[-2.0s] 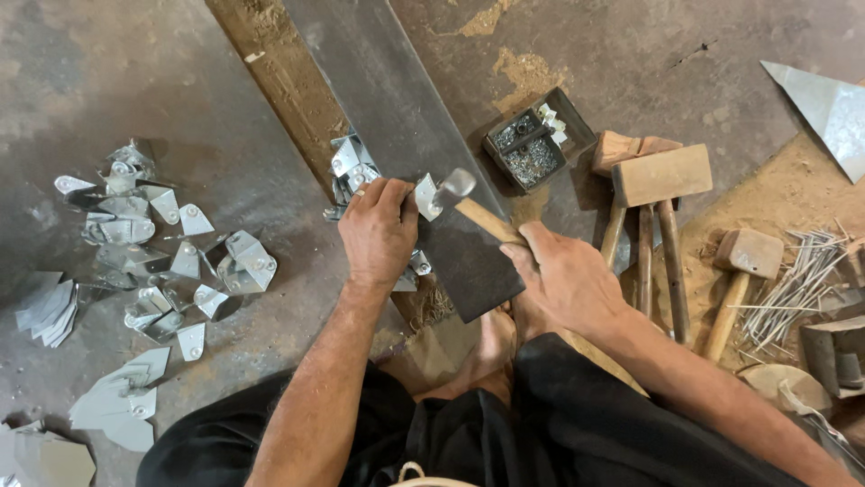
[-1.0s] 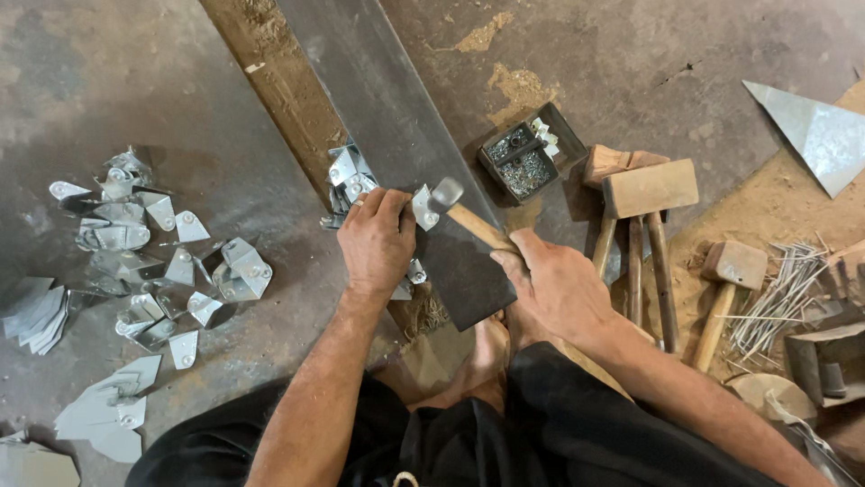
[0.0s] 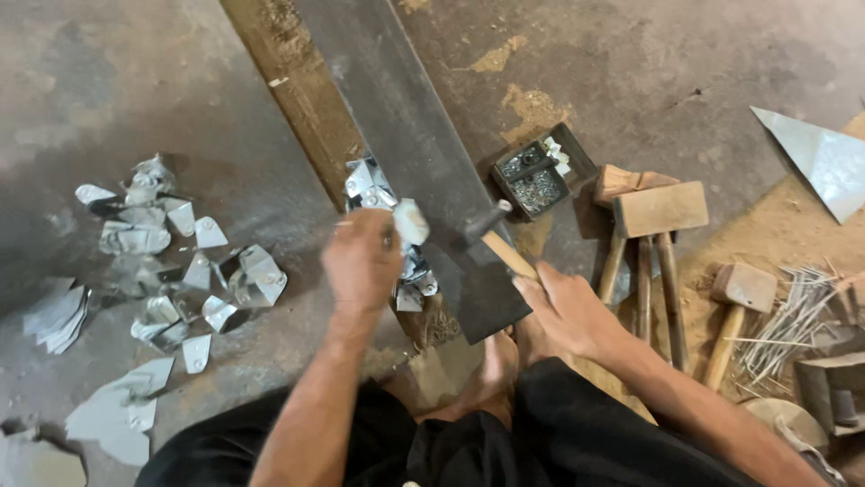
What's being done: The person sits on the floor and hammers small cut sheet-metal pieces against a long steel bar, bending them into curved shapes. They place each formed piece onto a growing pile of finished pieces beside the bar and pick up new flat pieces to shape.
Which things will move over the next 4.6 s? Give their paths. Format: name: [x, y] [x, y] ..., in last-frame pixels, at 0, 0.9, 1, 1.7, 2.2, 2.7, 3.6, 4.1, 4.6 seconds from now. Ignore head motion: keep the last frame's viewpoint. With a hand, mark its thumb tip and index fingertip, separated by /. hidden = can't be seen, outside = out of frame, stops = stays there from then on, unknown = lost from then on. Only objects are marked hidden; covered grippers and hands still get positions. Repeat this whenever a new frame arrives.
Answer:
steel hammer with long wooden handle: [514, 260] [517, 327] [517, 327] [517, 327] [517, 327] [512, 322] [506, 270] stops
small folded sheet-metal bracket: hidden hidden hidden hidden [357, 246] [427, 215] [433, 227] stops
left hand: [389, 229]/[387, 222] outside/[418, 473] [375, 353]/[341, 307] [362, 250]/[342, 239] [366, 251]/[371, 245] [414, 215]/[406, 205] [424, 224]/[419, 218] stops
right hand: [517, 286]/[529, 286] [547, 292]/[541, 291] [549, 285]/[547, 294] [543, 282]/[537, 282] [442, 233]/[444, 227] [516, 322]/[539, 303] [532, 303]/[554, 303] [537, 306]/[548, 313] [521, 295]/[542, 292]

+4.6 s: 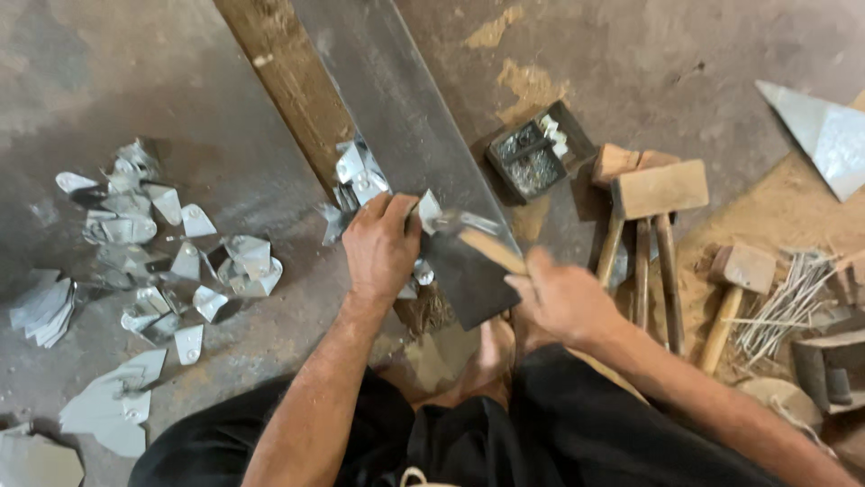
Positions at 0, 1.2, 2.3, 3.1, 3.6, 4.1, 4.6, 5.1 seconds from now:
steel hammer with long wooden handle: [503, 257] [529, 305] [531, 259] [520, 257] [511, 258] [511, 304] stops
small folded sheet-metal bracket: [428, 211] [407, 190] [436, 208] [436, 209] [403, 211] [288, 228] [175, 245] [175, 245]
small folded sheet-metal bracket: [333, 222] [333, 222] [333, 222] [333, 222] [333, 222] [333, 222] [341, 196] [418, 200]
left hand: [414, 214]/[413, 200] [393, 191]/[385, 185] [421, 208]/[414, 203] [420, 211]/[416, 204] [376, 220]/[368, 206] [243, 238]/[235, 205] [331, 210]/[346, 193] [405, 192]/[398, 181]
right hand: [517, 281]/[539, 278] [450, 214]/[447, 210] [553, 292]/[569, 289] [540, 282]/[539, 294] [525, 290]/[537, 298] [533, 174]/[537, 162] [523, 175]/[512, 168] [572, 126]/[571, 135]

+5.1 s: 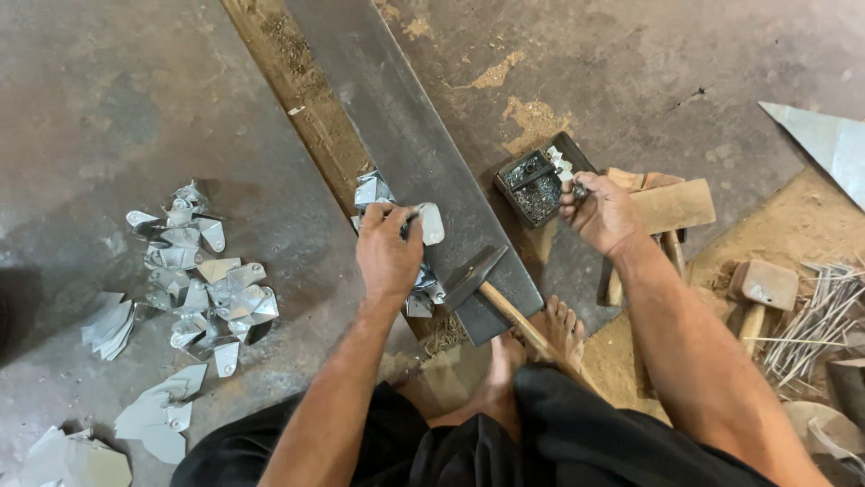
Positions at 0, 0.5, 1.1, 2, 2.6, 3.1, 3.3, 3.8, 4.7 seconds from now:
steel hammer with long wooden handle: [519, 319] [519, 319] [519, 319] [502, 262] [509, 275] [509, 260] [521, 321] stops
small folded sheet-metal bracket: [427, 223] [415, 204] [431, 213] [435, 223] [436, 225] [434, 224] [415, 224] [438, 222] [438, 221]
left hand: [417, 217]/[410, 207] [407, 202]/[396, 198] [420, 214]/[412, 211] [424, 224]/[418, 220] [425, 226]/[420, 220] [418, 222]/[416, 212] [410, 217]/[418, 208] [424, 221]/[416, 210] [426, 222]/[418, 218]
right hand: [565, 152]/[564, 160] [445, 218]/[453, 208] [500, 267]/[523, 269] [521, 284]/[547, 288] [533, 282]/[544, 319] [521, 293]/[540, 307] [546, 329]/[554, 364] [544, 253]/[538, 249] [534, 348]/[561, 332]

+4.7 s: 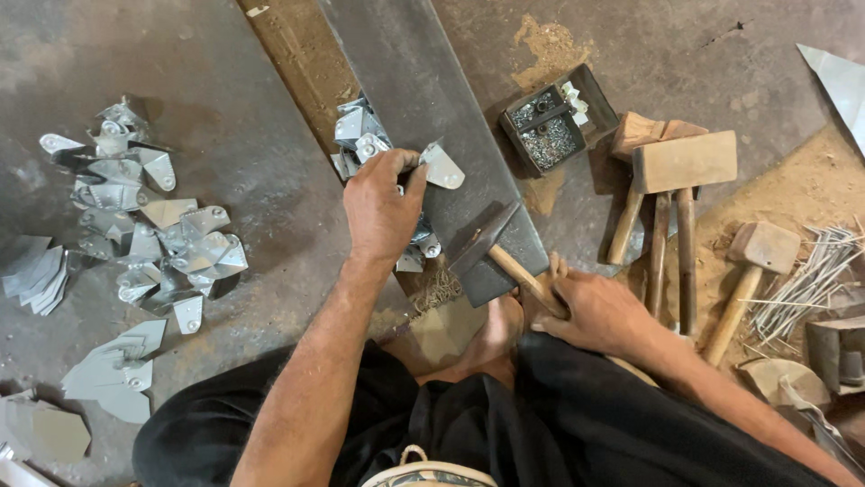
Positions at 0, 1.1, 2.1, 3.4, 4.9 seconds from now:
steel hammer with long wooden handle: [527, 281] [515, 218] [517, 215] [538, 279] [538, 279]
small folded sheet-metal bracket: [441, 166] [440, 172] [441, 171] [212, 223] [217, 213]
left hand: [425, 167]/[415, 161] [427, 174]/[421, 172] [429, 175]/[423, 170] [215, 227]/[150, 214] [425, 155]/[413, 152]
right hand: [534, 310]/[562, 293] [545, 258]/[572, 260] [548, 258]/[573, 259] [598, 251]/[584, 241] [514, 219]/[538, 214]

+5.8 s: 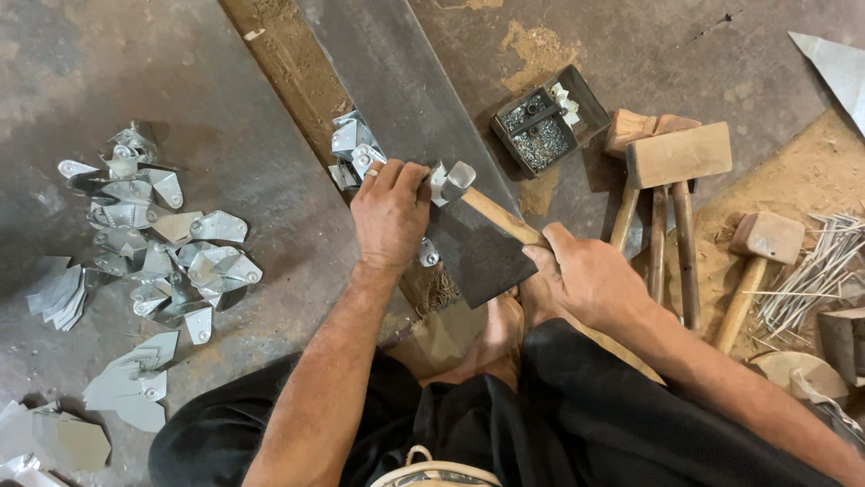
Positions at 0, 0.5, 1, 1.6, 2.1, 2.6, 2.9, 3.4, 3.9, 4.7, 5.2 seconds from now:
steel hammer with long wooden handle: [510, 223] [587, 220] [519, 276] [520, 285] [520, 285] [522, 273] [533, 241] [531, 233] [571, 216] outside hidden
small folded sheet-metal bracket: [438, 184] [441, 184] [437, 186] [391, 151] [407, 146] [436, 180] [439, 185] [438, 186] [437, 186] [112, 310] [44, 387]
left hand: [428, 183]/[421, 177] [427, 181]/[422, 175] [415, 172]/[430, 158] [386, 161]/[379, 166] [395, 155]/[385, 158] [421, 180]/[412, 173] [421, 185]/[412, 181] [420, 189]/[414, 186] [418, 188]/[413, 186] [126, 309]/[119, 309] [2, 382]/outside
right hand: [534, 254]/[556, 256] [561, 246]/[567, 238] [554, 272]/[544, 283] [485, 181]/[479, 183] [428, 173]/[433, 165] [550, 307]/[573, 297] [567, 277]/[584, 274] [555, 264]/[573, 260] [590, 257]/[598, 257] outside unknown

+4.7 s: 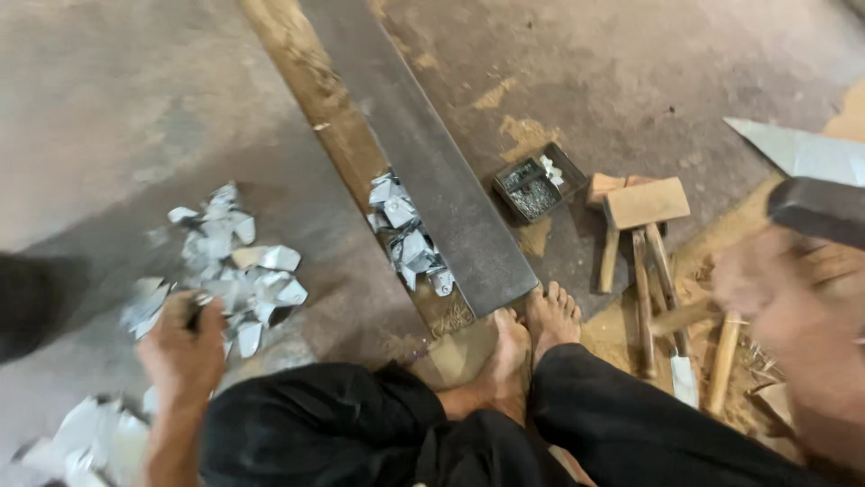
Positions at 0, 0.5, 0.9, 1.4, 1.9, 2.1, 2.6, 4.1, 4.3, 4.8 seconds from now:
steel hammer with long wooden handle: [757, 277] outside [532, 263] [526, 306] [526, 306] [526, 306] [526, 306] [541, 294] [537, 279] [530, 257]
small folded sheet-metal bracket: [200, 300] [149, 345] [281, 286] [401, 234] [364, 263] [357, 263] [442, 217] [450, 228] stops
large rectangular wooden mallet: [646, 203] [646, 203] [646, 203] [646, 203] [629, 200] [637, 211] [655, 319] stops
left hand: [210, 300]/[203, 302] [129, 330]/[118, 321] [323, 270]/[326, 242] [385, 227]/[383, 224] [363, 269]/[361, 274] [357, 269]/[353, 271] [431, 220]/[422, 213] [437, 230]/[433, 225] stops
right hand: [771, 251]/[763, 278] outside/[842, 113] [537, 322]/[550, 333] [579, 286]/[569, 277] [609, 157]/[607, 164] [640, 191]/[648, 193] [593, 251]/[578, 244] [575, 343]/[590, 340] [570, 320]/[580, 322] [556, 299]/[565, 293]

